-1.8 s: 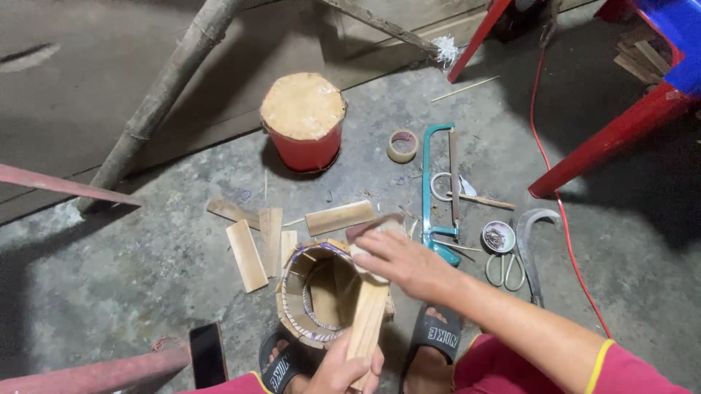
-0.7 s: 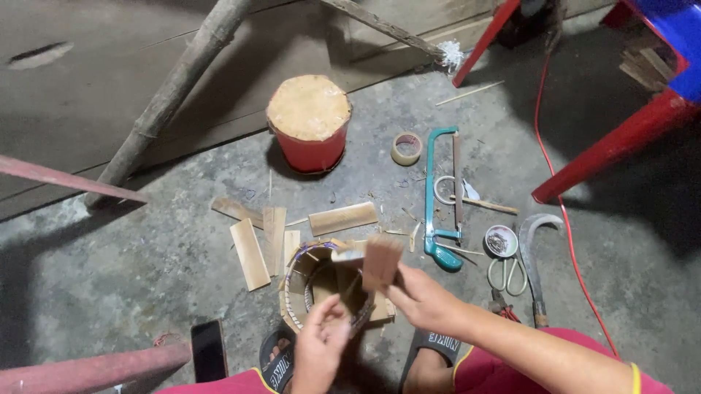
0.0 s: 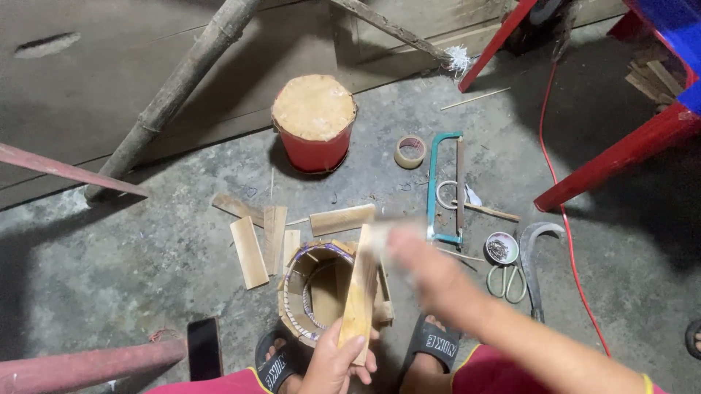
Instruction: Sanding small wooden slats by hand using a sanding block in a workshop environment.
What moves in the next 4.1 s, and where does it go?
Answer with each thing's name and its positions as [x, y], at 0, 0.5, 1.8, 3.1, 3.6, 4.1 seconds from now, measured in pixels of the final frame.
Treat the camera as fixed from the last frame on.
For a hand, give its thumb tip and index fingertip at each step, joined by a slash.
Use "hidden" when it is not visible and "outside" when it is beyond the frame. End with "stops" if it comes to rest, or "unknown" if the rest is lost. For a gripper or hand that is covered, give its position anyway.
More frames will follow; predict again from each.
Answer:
long pale wooden slat with yellow patch: [360, 293] [357, 282] [348, 310] [363, 275] [354, 278] [355, 304]
folded brown sandpaper with white backing: [392, 239] [346, 317] [374, 260] [354, 309] [349, 308] [385, 266]
left hand: [362, 338]/[367, 325] [350, 349]/[358, 335] [349, 355]/[337, 317] [354, 352]/[357, 322] [335, 349]/[345, 321] [334, 338]/[357, 324]
right hand: [408, 267]/[382, 244] [362, 324]/[342, 312] [369, 282]/[360, 270] [371, 323]/[348, 305] [355, 324]/[341, 313] [381, 295]/[370, 276]

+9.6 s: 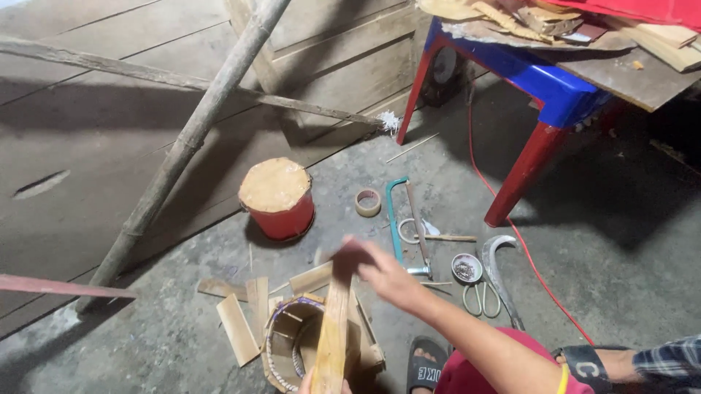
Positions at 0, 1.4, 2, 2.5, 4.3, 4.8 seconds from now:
long pale wooden slat with yellow patch: [334, 334] [306, 282] [307, 313] [297, 314] [304, 325] [313, 329]
folded brown sandpaper with white backing: [345, 257] [349, 204] [327, 236] [347, 217] [327, 234] [324, 244]
left hand: [342, 377]/[320, 363] [324, 332]/[316, 318] [305, 361]/[303, 337] [296, 363]/[288, 336] [322, 382]/[310, 355] [315, 372]/[315, 348]
right hand: [365, 272]/[345, 243] [354, 232]/[340, 209] [329, 254]/[312, 239] [354, 235]/[329, 218] [331, 254]/[318, 237] [324, 264]/[312, 249]

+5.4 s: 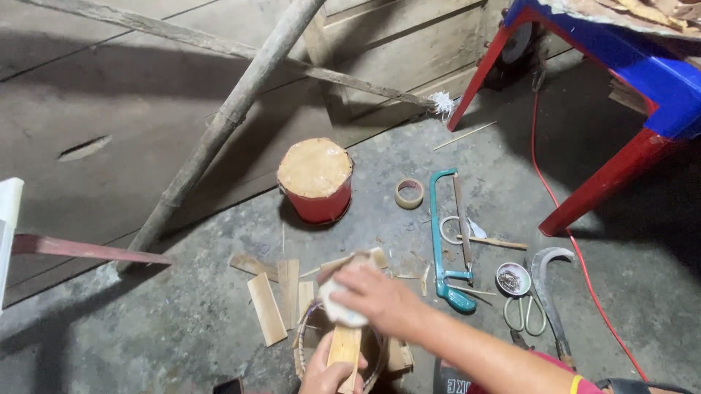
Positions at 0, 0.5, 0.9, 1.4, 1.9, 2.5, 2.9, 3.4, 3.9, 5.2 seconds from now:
long pale wooden slat with yellow patch: [346, 337] [357, 316] [347, 313] [348, 315] [346, 317] [343, 330] [334, 343] [337, 297] [347, 330] [332, 332]
folded brown sandpaper with white backing: [346, 290] [345, 314] [399, 221] [400, 217] [401, 221] [375, 240] [346, 296] [338, 355] [379, 244] [342, 323]
left hand: [344, 370]/[348, 330] [358, 359]/[360, 339] [345, 379]/[344, 335] [343, 371]/[338, 333] [342, 376]/[335, 336] [290, 356]/[343, 343] [301, 355]/[337, 346] [312, 355]/[333, 340] [327, 364]/[346, 339] [304, 364]/[334, 350]
right hand: [352, 304]/[331, 296] [357, 330]/[332, 315] [414, 254]/[384, 223] [403, 241]/[387, 219] [406, 244]/[387, 222] [373, 265]/[361, 245] [353, 309]/[328, 303] [348, 388]/[324, 378] [383, 264]/[370, 245] [339, 350]/[319, 338]

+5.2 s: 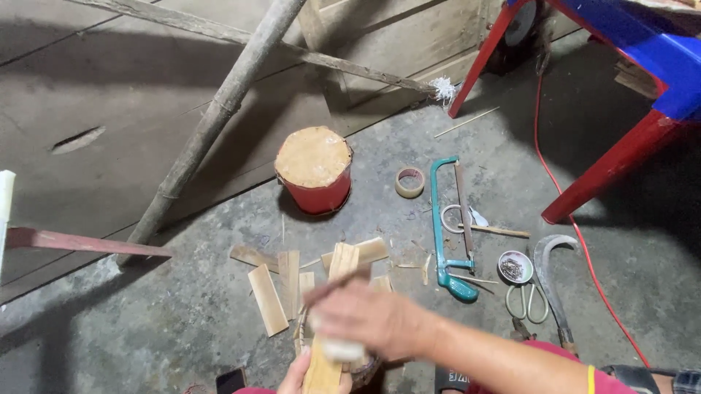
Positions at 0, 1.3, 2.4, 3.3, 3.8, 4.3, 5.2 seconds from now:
long pale wooden slat with yellow patch: [332, 323] [335, 285] [322, 276] [327, 335] [312, 344] [318, 340] [312, 336]
folded brown sandpaper with white backing: [340, 312] [330, 344] [320, 342] [338, 265] [324, 303] [350, 256] [377, 217]
left hand: [305, 355]/[334, 341] [317, 330]/[335, 296] [309, 337]/[328, 325] [310, 349]/[335, 331] [292, 354]/[318, 338] [296, 360]/[324, 338] [292, 361]/[319, 338]
right hand: [337, 338]/[316, 326] [337, 352]/[324, 353] [345, 280]/[328, 262] [343, 289]/[323, 274] [329, 330]/[304, 323] [347, 279]/[331, 263] [377, 241]/[357, 222]

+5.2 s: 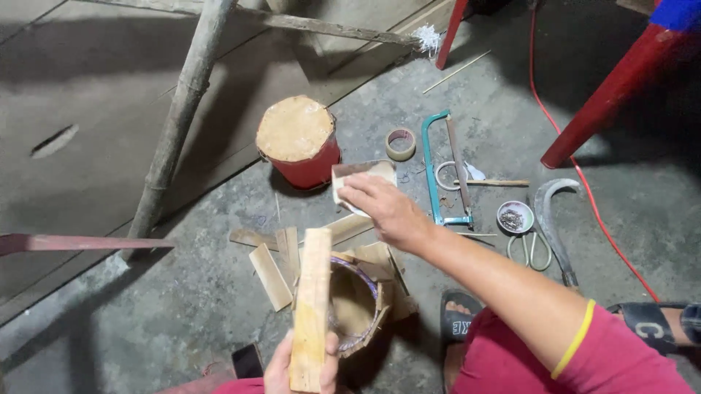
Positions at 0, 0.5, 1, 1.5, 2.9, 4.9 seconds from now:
long pale wooden slat with yellow patch: [311, 310] [299, 302] [309, 310] [316, 322] [326, 297] hidden
folded brown sandpaper with white backing: [363, 184] [355, 183] [324, 217] [322, 251] [328, 324] [364, 251]
left hand: [293, 335]/[319, 311] [276, 328]/[307, 308] [286, 324]/[317, 303] [295, 329]/[330, 325] [312, 330]/[330, 310] unknown
right hand: [366, 209]/[343, 191] [358, 207]/[337, 189] [336, 240]/[315, 220] [338, 255]/[316, 241] [327, 318]/[308, 315] [387, 276]/[366, 249]

